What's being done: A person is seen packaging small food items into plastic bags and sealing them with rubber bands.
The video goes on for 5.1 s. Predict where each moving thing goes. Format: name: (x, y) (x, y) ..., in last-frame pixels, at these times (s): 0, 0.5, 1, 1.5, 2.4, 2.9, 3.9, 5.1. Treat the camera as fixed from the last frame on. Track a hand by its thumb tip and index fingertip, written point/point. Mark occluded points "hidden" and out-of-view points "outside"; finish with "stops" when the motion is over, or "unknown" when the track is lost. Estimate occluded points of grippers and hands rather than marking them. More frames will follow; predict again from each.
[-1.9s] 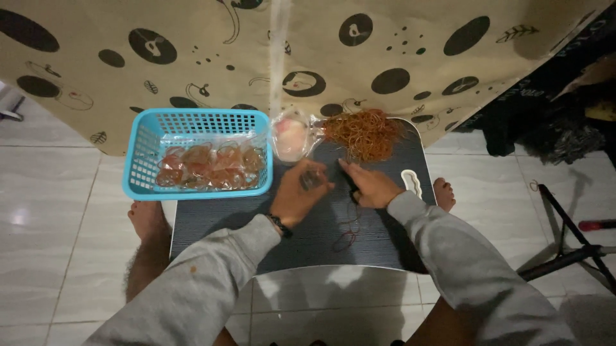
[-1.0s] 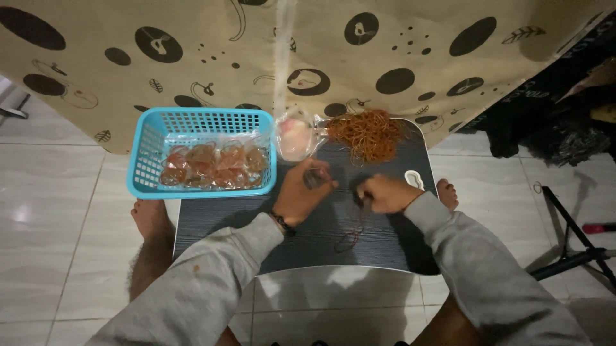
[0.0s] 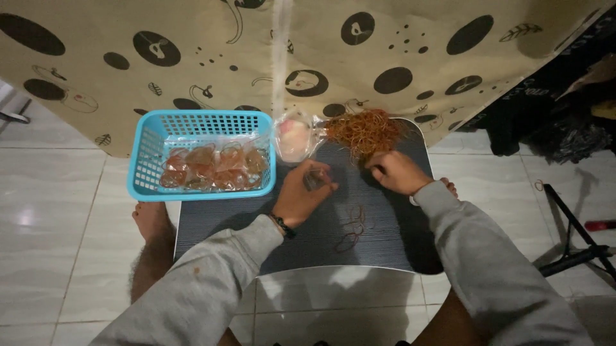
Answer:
orange rubber band: (369, 165) (362, 206) (360, 212) (360, 212) hidden hidden hidden hidden
orange rubber band: hidden hidden hidden (381, 160) (371, 185) (359, 199) hidden hidden
right hand: (372, 170)/(368, 173) (370, 196)/(363, 204) (374, 179)/(371, 166) (380, 179)/(379, 164) (375, 180)/(375, 185) (382, 173)/(379, 161) (381, 154)/(376, 155) (380, 177)/(380, 162)

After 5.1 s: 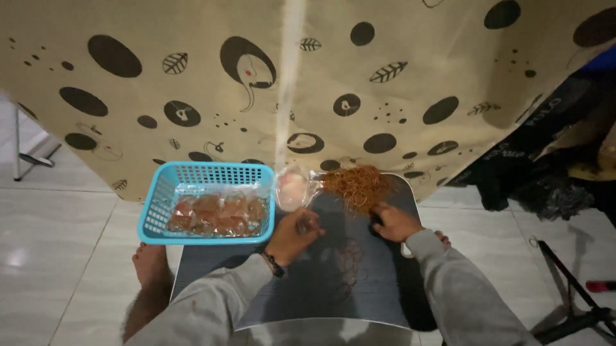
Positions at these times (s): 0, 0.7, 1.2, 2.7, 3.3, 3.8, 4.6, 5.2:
small clear plastic bag: (304, 226) (306, 227) (306, 227) (305, 225) (302, 220) (296, 217) (291, 214) (295, 218)
orange rubber band: hidden hidden hidden hidden hidden (366, 207) (352, 247) hidden
left hand: (321, 233)/(320, 219) (324, 232)/(320, 222) (324, 233)/(320, 222) (322, 231)/(320, 217) (315, 226)/(317, 212) stops
right hand: (372, 227)/(373, 212) (378, 210)/(375, 206) (374, 214)/(371, 216) (370, 222)/(369, 210) (373, 209)/(373, 200) (371, 202)/(365, 200) (370, 251)/(353, 242) (351, 259)/(342, 246)

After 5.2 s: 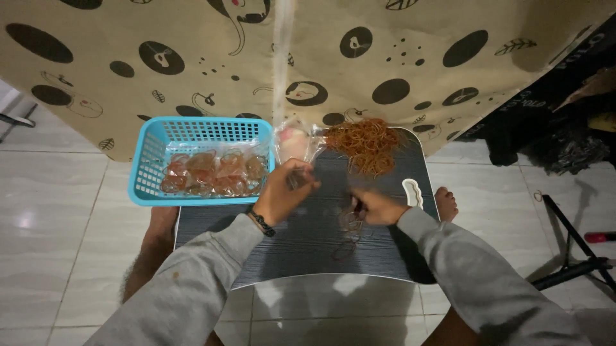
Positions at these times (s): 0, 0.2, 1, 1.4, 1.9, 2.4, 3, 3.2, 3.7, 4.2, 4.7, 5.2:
small clear plastic bag: (296, 179) (297, 178) (299, 181) (301, 181) (313, 183) (317, 183) (320, 187) (329, 193) (332, 204) (312, 187) (308, 185) (306, 184)
orange rubber band: hidden hidden (376, 170) (373, 165) (345, 189) (336, 180) (323, 190) hidden hidden hidden hidden hidden
left hand: (318, 185)/(316, 172) (319, 183)/(317, 169) (319, 187)/(315, 172) (317, 192)/(314, 168) (318, 198)/(321, 173) (321, 195)/(322, 172) (330, 193)/(327, 176) (337, 212)/(337, 187) (337, 219)/(338, 199) (324, 194)/(321, 174) (323, 192)/(318, 174) (319, 190)/(316, 174)
right hand: (355, 219)/(346, 206) (357, 219)/(344, 206) (377, 180)/(384, 180) (379, 168)/(375, 167) (352, 194)/(346, 188) (345, 194)/(335, 184) (341, 217)/(328, 194) (338, 218)/(326, 200) (334, 228)/(325, 216) (358, 187)/(356, 177) (360, 213)/(356, 203) (355, 204)/(357, 201)

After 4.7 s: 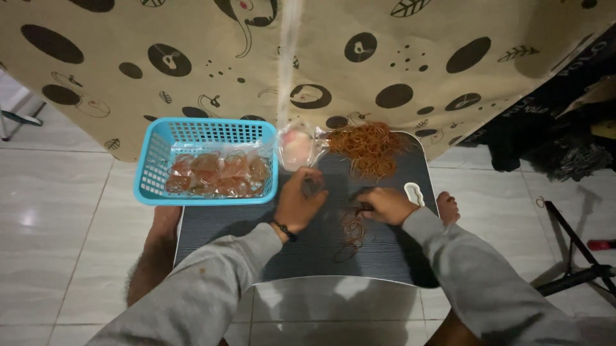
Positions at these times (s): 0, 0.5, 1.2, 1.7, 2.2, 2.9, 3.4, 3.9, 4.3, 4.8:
small clear plastic bag: (311, 186) (309, 186) (312, 189) (324, 195) (335, 202) (328, 199) (312, 186) stops
orange rubber band: (356, 210) (350, 200) (344, 196) (336, 193) hidden hidden hidden hidden hidden hidden
left hand: (325, 193)/(321, 175) (322, 192)/(319, 176) (324, 195)/(321, 178) (326, 202)/(327, 184) (336, 214)/(336, 201) (335, 209)/(335, 190) (323, 191)/(319, 174) (320, 193)/(317, 179) stops
right hand: (362, 215)/(358, 206) (357, 206)/(359, 203) (351, 197)/(348, 192) (350, 207)/(337, 194) (339, 225)/(324, 211) (340, 223)/(330, 212) (356, 206)/(358, 194) (352, 215)/(353, 205) (356, 207)/(359, 198) (354, 209)/(362, 213)

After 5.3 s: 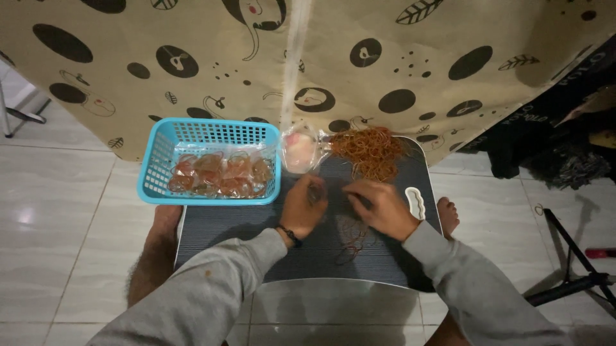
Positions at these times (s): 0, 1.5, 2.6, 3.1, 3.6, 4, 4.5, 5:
small clear plastic bag: (316, 194) (333, 213) (315, 195) (314, 194) (315, 195) (328, 199) (343, 209) (340, 211)
orange rubber band: hidden hidden (359, 219) (359, 211) (360, 182) (337, 198) hidden hidden
left hand: (323, 196)/(324, 182) (343, 222)/(343, 204) (328, 203)/(326, 188) (330, 202)/(326, 186) (324, 200)/(324, 183) (335, 202)/(334, 195) (342, 222)/(346, 199) (340, 217)/(346, 201)
right hand: (350, 196)/(341, 190) (339, 241)/(328, 223) (360, 222)/(368, 223) (365, 217)/(367, 214) (369, 195)/(361, 182) (349, 222)/(338, 199) (338, 238)/(330, 229) (345, 226)/(334, 212)

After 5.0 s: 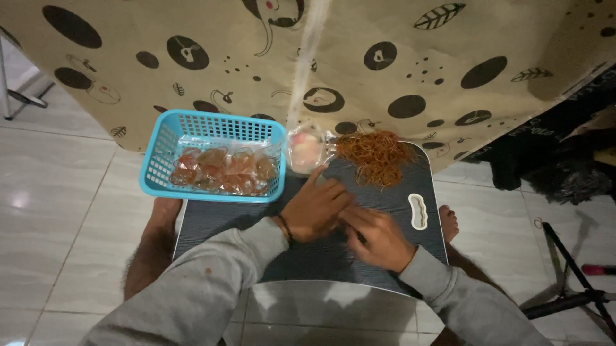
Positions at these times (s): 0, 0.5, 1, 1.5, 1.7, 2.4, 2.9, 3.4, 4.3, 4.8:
small clear plastic bag: (343, 214) (341, 213) (338, 203) (334, 197) (334, 199) (339, 205) (339, 206) (337, 205) (317, 184) (316, 185)
left hand: (343, 220)/(349, 204) (335, 225)/(347, 201) (354, 216)/(347, 200) (335, 201)/(341, 188) (340, 202)/(343, 188) (340, 217)/(346, 199) (335, 215)/(345, 195) (343, 214)/(345, 196) (326, 186)/(325, 176) (324, 183)/(323, 176)
right hand: (347, 230)/(337, 215) (345, 234)/(333, 225) (346, 231)/(336, 211) (355, 216)/(346, 203) (351, 218)/(341, 205) (345, 224)/(337, 215) (343, 228)/(338, 221) (346, 228)/(338, 216) (351, 231)/(345, 219) (357, 220)/(356, 214)

